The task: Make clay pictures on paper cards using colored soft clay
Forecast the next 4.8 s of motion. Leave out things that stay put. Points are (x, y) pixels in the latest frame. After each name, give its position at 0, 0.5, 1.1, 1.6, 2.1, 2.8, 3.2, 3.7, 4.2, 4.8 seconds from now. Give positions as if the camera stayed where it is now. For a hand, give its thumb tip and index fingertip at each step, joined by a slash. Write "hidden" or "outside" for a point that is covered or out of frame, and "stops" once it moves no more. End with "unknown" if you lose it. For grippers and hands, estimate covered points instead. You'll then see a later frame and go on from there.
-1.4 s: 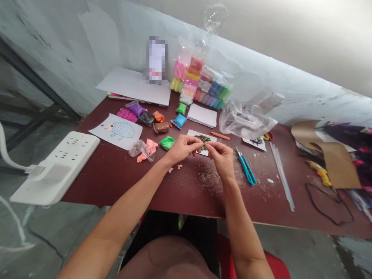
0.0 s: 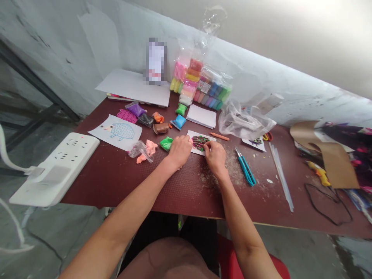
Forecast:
right hand: (205, 145)/(203, 147) (204, 145)/(201, 146) (212, 148)/(209, 148) (207, 148)/(207, 148) (210, 148)/(210, 150) (209, 146)/(208, 147) (208, 146)/(207, 148) (208, 146)/(207, 148) (207, 146)/(205, 148) (210, 147)/(208, 149)

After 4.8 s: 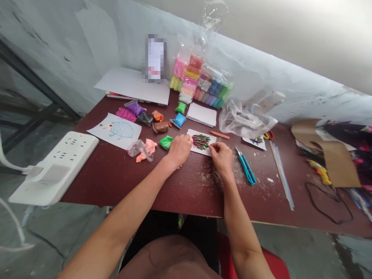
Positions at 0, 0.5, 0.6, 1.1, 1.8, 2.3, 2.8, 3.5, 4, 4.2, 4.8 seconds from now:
left hand: (190, 142)/(189, 144) (190, 142)/(190, 145) (190, 142)/(190, 145) (190, 142)/(189, 144) (189, 142)/(190, 144) (190, 143)/(190, 144) (198, 143)/(200, 139) (197, 144)/(198, 147) (194, 145)/(198, 145) (194, 145)/(198, 144) (200, 144)/(202, 148)
right hand: (210, 146)/(208, 148) (208, 144)/(206, 146) (208, 145)/(206, 146) (207, 144)/(205, 145) (211, 144)/(209, 144) (211, 145)/(209, 145) (206, 143)/(204, 144) (208, 149)/(207, 149) (205, 149)/(203, 150) (207, 149)/(206, 151) (203, 148)/(202, 152)

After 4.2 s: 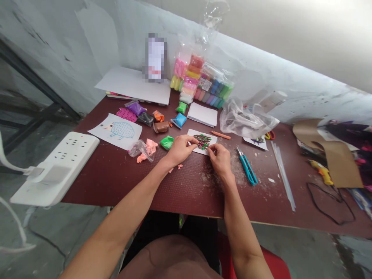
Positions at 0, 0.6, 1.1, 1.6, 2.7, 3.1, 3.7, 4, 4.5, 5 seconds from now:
left hand: (195, 145)/(199, 144) (201, 144)/(202, 148) (203, 149)/(203, 145) (199, 148)/(200, 145) (187, 143)/(193, 140) stops

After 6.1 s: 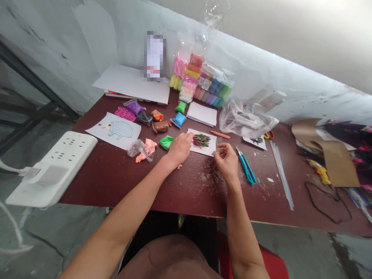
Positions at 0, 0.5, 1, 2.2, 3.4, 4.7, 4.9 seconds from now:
small green clay piece: (213, 153) (213, 153) (214, 151) (209, 141) (203, 142) (208, 140) (207, 141)
left hand: (186, 143)/(192, 141) (187, 142)/(192, 141) (186, 142)/(192, 141) (187, 143)/(192, 141) (203, 144)/(203, 145) (189, 141)/(191, 145) (189, 141)/(191, 145)
right hand: (215, 151)/(216, 149) (217, 153)/(213, 153) (214, 153)/(214, 153) (210, 141)/(210, 143) (202, 141)/(199, 142) (209, 142)/(208, 143) (207, 142)/(206, 143)

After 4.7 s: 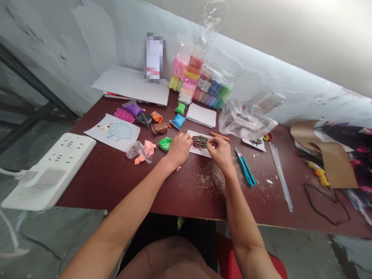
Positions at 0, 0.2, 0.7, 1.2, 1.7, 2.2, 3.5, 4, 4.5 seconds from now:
right hand: (208, 144)/(207, 144) (207, 144)/(206, 145) (206, 149)/(205, 150) (205, 149)/(203, 149) (205, 149)/(202, 149) (205, 148)/(203, 150) (206, 149)/(204, 150) (202, 151)/(200, 151) (207, 150)/(205, 150)

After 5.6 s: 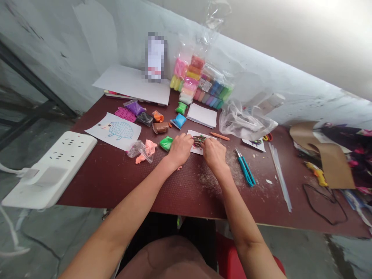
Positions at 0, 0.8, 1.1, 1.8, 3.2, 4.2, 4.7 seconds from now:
left hand: (190, 143)/(191, 146) (188, 143)/(190, 146) (189, 147)/(190, 146) (185, 137)/(188, 136) (211, 148)/(211, 153) (206, 153)/(202, 152) (196, 147)/(201, 147)
right hand: (204, 144)/(203, 146) (218, 149)/(216, 150) (216, 151)/(214, 152) (217, 150)/(214, 151) (207, 151)/(205, 151) (203, 153)/(200, 154) (208, 155)/(207, 157)

